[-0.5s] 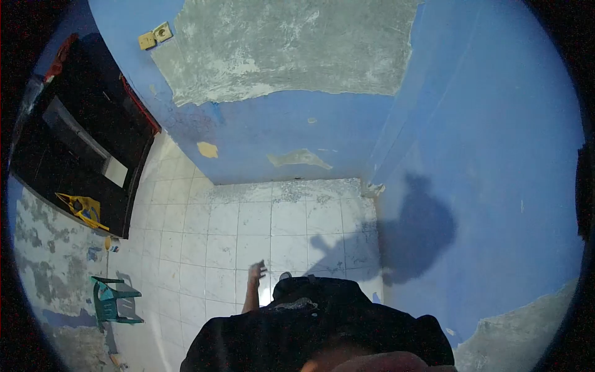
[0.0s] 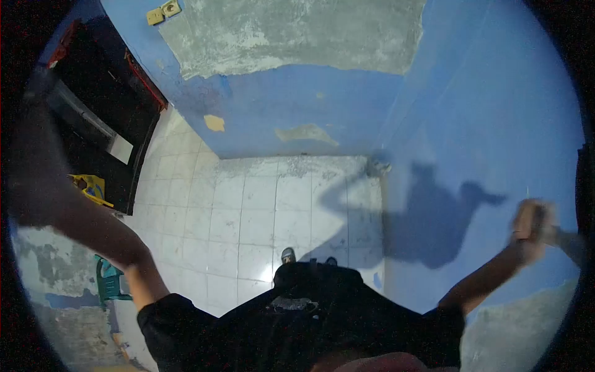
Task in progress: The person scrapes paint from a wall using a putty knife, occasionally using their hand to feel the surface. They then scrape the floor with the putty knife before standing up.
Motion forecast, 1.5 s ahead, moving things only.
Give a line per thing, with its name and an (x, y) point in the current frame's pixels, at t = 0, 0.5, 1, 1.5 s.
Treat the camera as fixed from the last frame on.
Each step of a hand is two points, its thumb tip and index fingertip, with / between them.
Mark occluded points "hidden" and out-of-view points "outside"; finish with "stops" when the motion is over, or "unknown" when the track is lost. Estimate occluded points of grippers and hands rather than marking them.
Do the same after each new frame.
putty knife with dark handle: (536, 219) (518, 195) (495, 170) (470, 148)
left hand: (31, 137)/(41, 104) (250, 43)/(244, 31) (266, 60)/(259, 49) (254, 197)/(251, 195)
right hand: (536, 220)/(527, 226) (478, 247)/(485, 229) (470, 236)/(472, 214) (426, 188)/(422, 182)

